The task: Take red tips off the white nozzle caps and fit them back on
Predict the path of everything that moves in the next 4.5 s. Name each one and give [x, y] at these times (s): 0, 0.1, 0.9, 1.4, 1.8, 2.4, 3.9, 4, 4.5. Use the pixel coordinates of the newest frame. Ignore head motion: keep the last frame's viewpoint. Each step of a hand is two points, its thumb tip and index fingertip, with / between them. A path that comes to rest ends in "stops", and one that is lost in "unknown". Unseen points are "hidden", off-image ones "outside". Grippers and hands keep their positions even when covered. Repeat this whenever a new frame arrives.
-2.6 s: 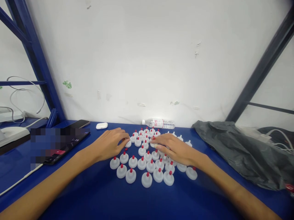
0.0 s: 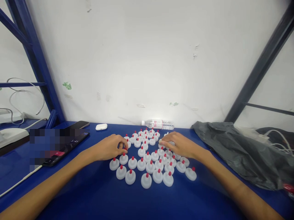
white nozzle cap: [114, 164] [114, 164] [114, 164] [114, 164] [114, 164] [114, 164] [114, 164] [114, 164] [109, 168]
white nozzle cap: [142, 152] [142, 152] [141, 150] [143, 149] [143, 145] [159, 140] hidden hidden hidden
small red tip: [114, 159] [114, 159] [114, 159] [114, 159] [114, 159] [114, 159] [114, 159] [114, 159] [108, 163]
left hand: [128, 151]/[127, 154] [128, 151]/[127, 154] [133, 138]/[131, 146] [139, 149]/[137, 151] [139, 139]/[132, 152] [133, 148]/[133, 149] [126, 146]/[120, 151] [127, 146]/[111, 151] [116, 161]/[100, 172]
right hand: [160, 143]/[161, 149] [160, 143]/[162, 149] [140, 152]/[136, 150] [141, 154]/[137, 147] [144, 148]/[142, 153] [156, 140]/[154, 138] [157, 136]/[157, 144] [158, 135]/[157, 144] [157, 137]/[159, 145]

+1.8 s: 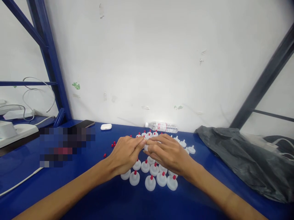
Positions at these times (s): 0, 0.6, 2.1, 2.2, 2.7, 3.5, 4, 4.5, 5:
white nozzle cap: [119, 165] [119, 165] [119, 165] [119, 165] [114, 167] [151, 149] [166, 138] [178, 131] [169, 134]
white nozzle cap: [147, 147] [163, 142] hidden hidden hidden hidden hidden hidden hidden
small red tip: [119, 159] [119, 159] [119, 159] [119, 159] [114, 162] [144, 148] hidden hidden hidden
left hand: [145, 140]/[138, 153] [138, 149]/[137, 150] [130, 146]/[125, 151] [132, 146]/[117, 151] [122, 161]/[106, 170] [147, 149]/[144, 151] [136, 130]/[126, 142] [134, 148]/[131, 149] [125, 148]/[125, 150]
right hand: [150, 150]/[148, 154] [160, 142]/[159, 140] [162, 138]/[161, 146] [163, 138]/[162, 146] [162, 140]/[163, 148] [148, 154]/[146, 144] [173, 126]/[173, 120] [175, 129]/[176, 129] [171, 134]/[168, 134]

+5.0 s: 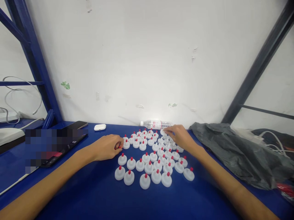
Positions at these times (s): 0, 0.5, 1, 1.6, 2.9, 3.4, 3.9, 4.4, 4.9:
white nozzle cap: [122, 160] [122, 160] [122, 160] [144, 148] [182, 137] hidden hidden hidden hidden
white nozzle cap: [131, 164] [131, 164] [131, 164] [131, 164] [131, 164] [132, 162] [143, 153] [178, 125] [187, 140]
left hand: [119, 148]/[120, 150] [118, 149]/[120, 150] [128, 151]/[113, 152] [140, 144]/[137, 149] [122, 153]/[122, 153] [134, 158]/[125, 161] [141, 150]/[134, 160] [127, 135]/[119, 144] [125, 154]/[124, 154]
right hand: [166, 132]/[163, 132] [164, 135]/[162, 137] [163, 132]/[160, 132] [140, 159]/[138, 136] [180, 135]/[181, 137] [166, 126]/[165, 130] [140, 159]/[142, 154] [175, 124]/[173, 122] [186, 139]/[187, 139]

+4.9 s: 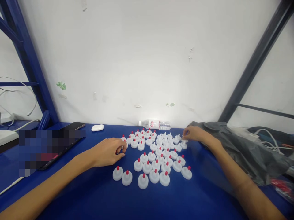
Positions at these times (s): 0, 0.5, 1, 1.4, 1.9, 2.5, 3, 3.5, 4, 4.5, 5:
white nozzle cap: [118, 174] [118, 175] [135, 146] [143, 153] [181, 124] [183, 138] hidden hidden hidden hidden hidden
white nozzle cap: [127, 178] [127, 178] [127, 178] [127, 178] [127, 178] [127, 178] [131, 167] [142, 153] [180, 123] [182, 137] [180, 139]
small red tip: [118, 168] [126, 161] [132, 155] [137, 151] hidden hidden hidden hidden hidden hidden hidden
left hand: [123, 154]/[122, 154] [126, 169]/[108, 165] [132, 144]/[127, 150] [140, 154]/[136, 160] [131, 148]/[129, 152] [127, 152]/[127, 155] [133, 157]/[124, 167] [138, 150]/[136, 158] [133, 149]/[131, 152] [124, 151]/[125, 155] [124, 152]/[124, 156]
right hand: [184, 138]/[185, 138] [179, 131]/[182, 133] [153, 139]/[150, 133] [138, 160]/[137, 151] [178, 122]/[179, 121] [180, 132]/[183, 136] [171, 122]/[171, 127] [137, 162]/[137, 153] [177, 122]/[177, 122] [181, 134]/[181, 135] [179, 137]/[180, 137]

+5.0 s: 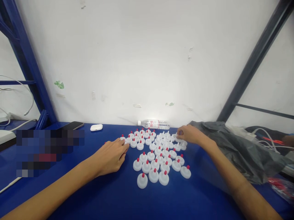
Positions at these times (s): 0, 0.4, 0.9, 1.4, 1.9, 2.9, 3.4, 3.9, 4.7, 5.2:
white nozzle cap: [137, 165] [137, 165] [139, 159] [143, 154] [144, 147] [177, 138] [175, 140] [175, 140] hidden hidden
white nozzle cap: [142, 181] [142, 181] [142, 181] [142, 181] [142, 181] [142, 181] [142, 181] [142, 181] [144, 156] [146, 154]
small red tip: [143, 175] [143, 175] [143, 175] [143, 175] [143, 175] [143, 175] [143, 175] [143, 175] [137, 152] [136, 155]
small red tip: [138, 159] [138, 159] hidden hidden hidden [130, 154] [129, 155] hidden hidden hidden
left hand: [124, 152]/[124, 156] [127, 150]/[127, 154] [137, 155]/[137, 157] [138, 154]/[135, 158] [142, 141]/[133, 156] [129, 156]/[130, 158] [128, 157]/[130, 158] [128, 156]/[130, 157] [139, 154]/[138, 158] [140, 151]/[135, 163]
right hand: [178, 137]/[179, 137] [176, 133]/[178, 135] [157, 133]/[156, 132] [140, 161]/[137, 152] [143, 153]/[139, 144] [175, 135]/[175, 136] [173, 139]/[174, 140] [173, 139]/[173, 140] [150, 157]/[145, 142] [143, 159]/[140, 151]

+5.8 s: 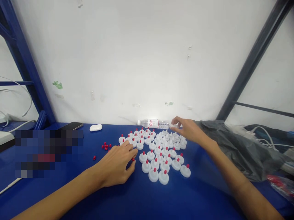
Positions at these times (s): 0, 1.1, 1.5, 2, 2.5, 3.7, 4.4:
white nozzle cap: [174, 128] [178, 138] [178, 138] [177, 137] hidden hidden hidden
white nozzle cap: [143, 158] [143, 158] [143, 158] [143, 158] [141, 159] [145, 150] [178, 129]
left hand: [133, 160]/[132, 163] [132, 162]/[133, 164] [133, 158]/[133, 159] [137, 157]/[138, 158] [137, 157]/[144, 156] [139, 148]/[133, 161] [137, 160]/[139, 161]
right hand: [171, 128]/[172, 125] [177, 137]/[178, 138] [177, 137]/[178, 139] [177, 137]/[177, 139] [178, 138]/[178, 140] [144, 155]/[138, 148] [175, 126]/[175, 126]

